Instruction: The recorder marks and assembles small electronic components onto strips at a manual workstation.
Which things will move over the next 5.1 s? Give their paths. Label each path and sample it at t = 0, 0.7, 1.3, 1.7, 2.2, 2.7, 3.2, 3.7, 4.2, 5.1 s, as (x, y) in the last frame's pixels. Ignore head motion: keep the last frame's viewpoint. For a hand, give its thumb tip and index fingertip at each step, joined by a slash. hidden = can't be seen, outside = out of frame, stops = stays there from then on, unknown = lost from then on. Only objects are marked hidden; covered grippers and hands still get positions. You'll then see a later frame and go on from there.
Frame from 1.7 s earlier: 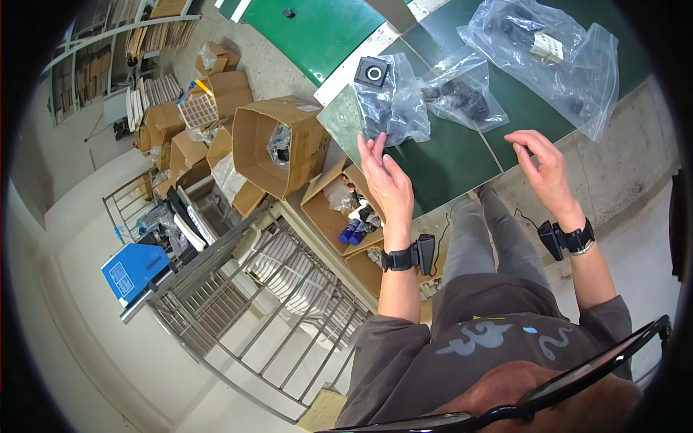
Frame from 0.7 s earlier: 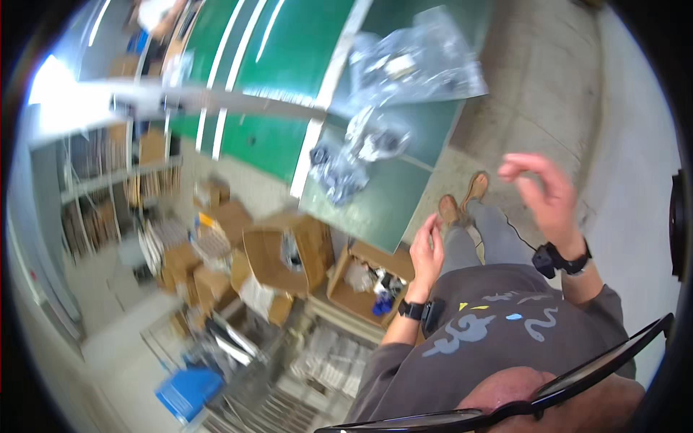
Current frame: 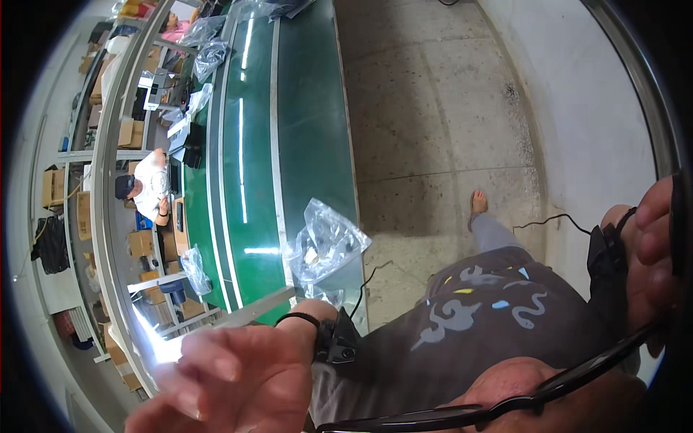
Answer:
right hand: (645, 234)/(645, 211) outside outside outside outside outside outside outside outside outside

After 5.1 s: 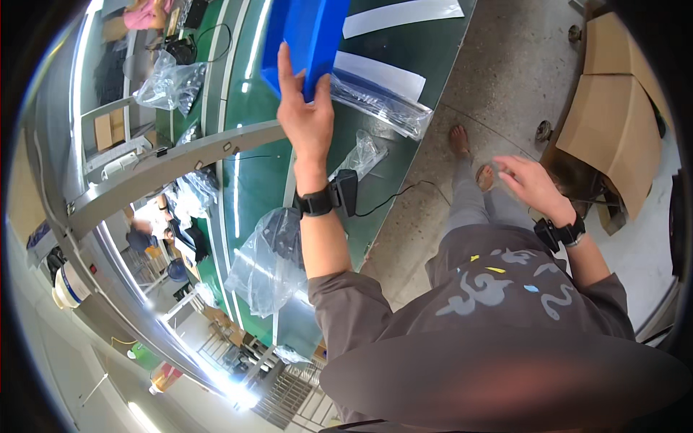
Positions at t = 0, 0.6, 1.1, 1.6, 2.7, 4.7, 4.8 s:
empty blue plastic tray: (306, 38) (348, 79) (349, 64) stops
left hand: (331, 78)/(285, 48) (398, 137)/(381, 106) unknown

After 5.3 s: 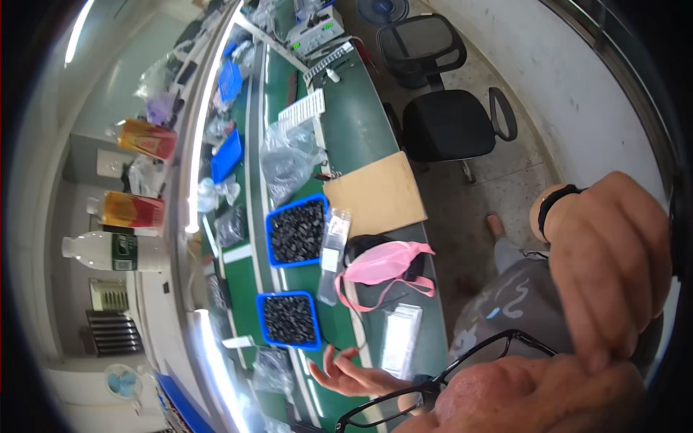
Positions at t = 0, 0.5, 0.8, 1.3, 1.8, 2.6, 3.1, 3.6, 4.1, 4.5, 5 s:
pink waist bag: (384, 263) (384, 263) (384, 263) (385, 255) (378, 263) (389, 250) (389, 250) (389, 250) (389, 250) (389, 250) hidden
left hand: (336, 355)/(307, 359) (394, 328)/(369, 337) (439, 302)/(419, 306) (445, 314)/(425, 317) (440, 329)/(421, 331) (426, 379)/(414, 384) (415, 398)/(408, 409) unknown

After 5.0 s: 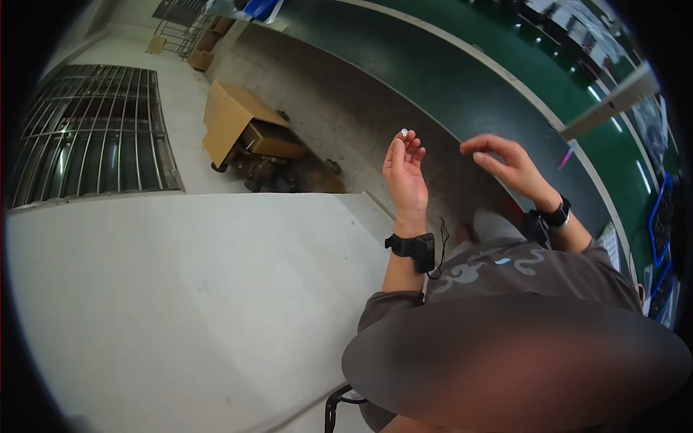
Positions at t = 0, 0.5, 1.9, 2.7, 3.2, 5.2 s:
small white component: (404, 133) (303, 77) hidden hidden hidden hidden
left hand: (397, 139)/(404, 131) (297, 84)/(303, 80) (200, 65)/(203, 65) (190, 51)/(191, 52) (183, 52)/(184, 53) outside
right hand: (477, 154)/(465, 145) (302, 73)/(303, 74) (191, 38)/(192, 42) (168, 12)/(171, 8) (157, 23)/(157, 14) outside

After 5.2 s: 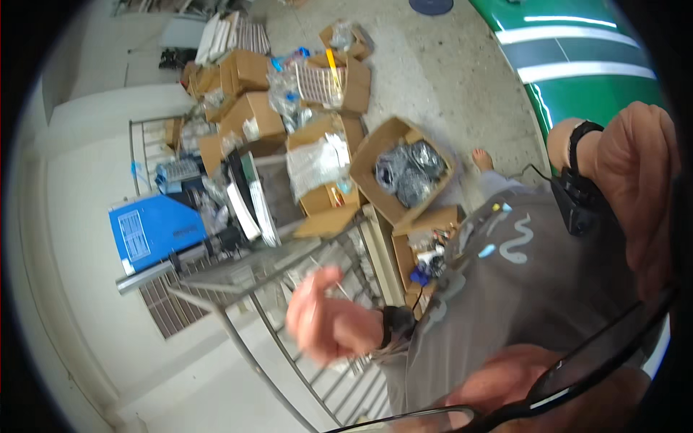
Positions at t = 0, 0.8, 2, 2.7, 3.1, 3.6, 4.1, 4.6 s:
left hand: (336, 304)/(301, 302) (181, 12)/(167, 17) outside unknown
right hand: (644, 200)/(636, 181) outside outside unknown

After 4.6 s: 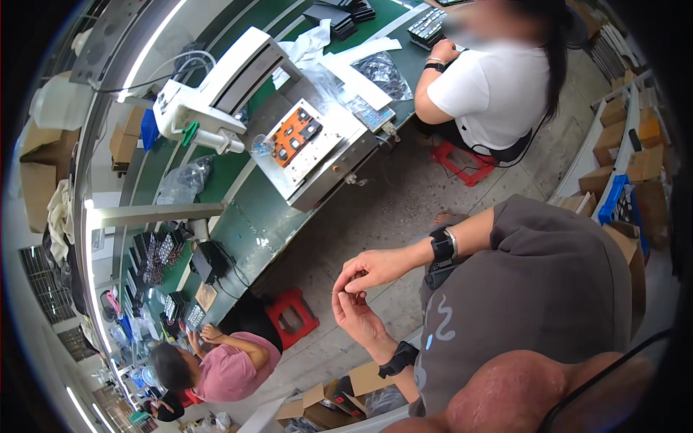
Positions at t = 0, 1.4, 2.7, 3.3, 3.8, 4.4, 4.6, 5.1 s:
small white component: (345, 291) hidden hidden outside (203, 420) (190, 418) (180, 410) (176, 403)
left hand: (338, 295)/(339, 285) (273, 345)/(273, 340) outside outside outside/(249, 432) (223, 427)/(224, 425) (210, 422)/(212, 420) (206, 421)/(208, 420)
right hand: (350, 291)/(338, 293) (276, 337)/(268, 333) outside outside (203, 420)/(205, 421) (190, 418)/(191, 418) (180, 410)/(181, 410) (175, 403)/(176, 403)

